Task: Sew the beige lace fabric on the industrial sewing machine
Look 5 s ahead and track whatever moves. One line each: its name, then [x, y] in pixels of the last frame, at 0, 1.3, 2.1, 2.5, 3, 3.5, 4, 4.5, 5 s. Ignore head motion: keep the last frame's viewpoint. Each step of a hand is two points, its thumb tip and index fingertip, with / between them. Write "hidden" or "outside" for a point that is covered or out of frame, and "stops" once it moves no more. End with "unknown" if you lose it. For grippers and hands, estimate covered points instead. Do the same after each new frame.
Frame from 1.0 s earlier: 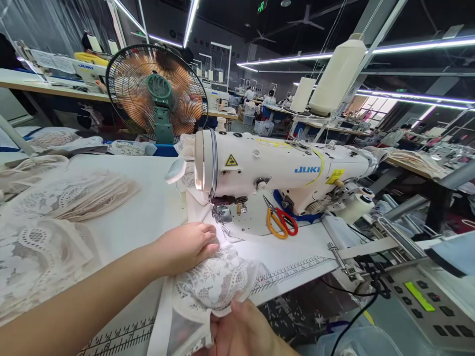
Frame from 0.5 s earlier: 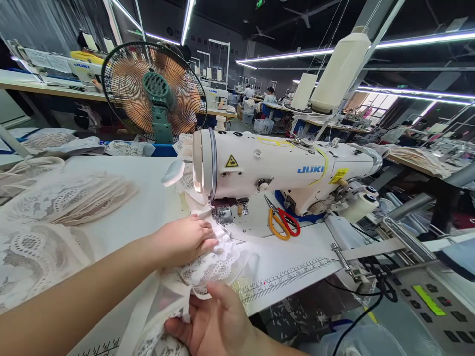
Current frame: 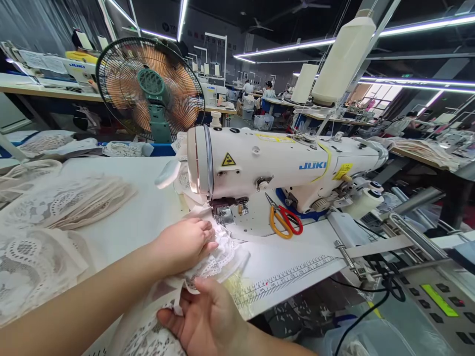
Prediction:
beige lace bra piece: [194, 277] [175, 276] [173, 264] [172, 261] [173, 255] [176, 265] [180, 277] [195, 272] [198, 269]
right hand: [194, 282]/[186, 276] [231, 246]/[226, 247] [229, 251]/[223, 250] [231, 249]/[227, 253] [230, 249]/[227, 253] [229, 248]/[225, 247] [193, 284]/[195, 288] [219, 263]/[215, 262] [222, 253]/[218, 250]

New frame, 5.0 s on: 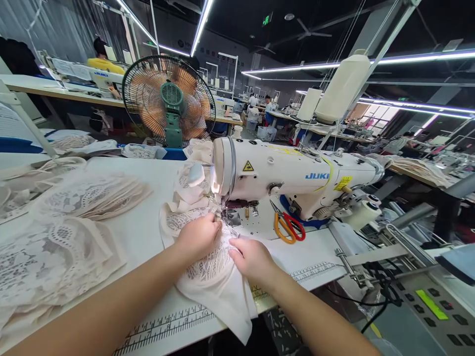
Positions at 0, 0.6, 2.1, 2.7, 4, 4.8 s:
beige lace bra piece: [208, 265] [209, 258] [208, 227] [211, 221] [209, 213] [209, 214]
left hand: [218, 227]/[215, 233] [216, 222]/[210, 232] [196, 226]/[202, 196] [216, 251]/[218, 233] [225, 243]/[222, 224] [224, 279]/[230, 269]
right hand: [231, 251]/[227, 249] [229, 247]/[228, 246] [235, 247]/[226, 232] [229, 293]/[225, 275] [245, 284]/[240, 270] [244, 286]/[243, 277]

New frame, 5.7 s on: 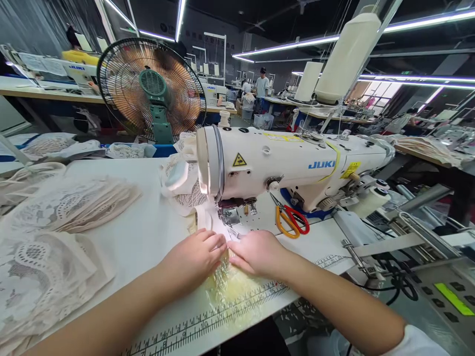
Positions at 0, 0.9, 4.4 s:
beige lace bra piece: [199, 203] [193, 198] [186, 185]
left hand: [221, 254]/[224, 253] [205, 228]/[214, 227] unknown
right hand: [230, 261]/[238, 254] [219, 255]/[223, 230] [226, 262]/[222, 243]

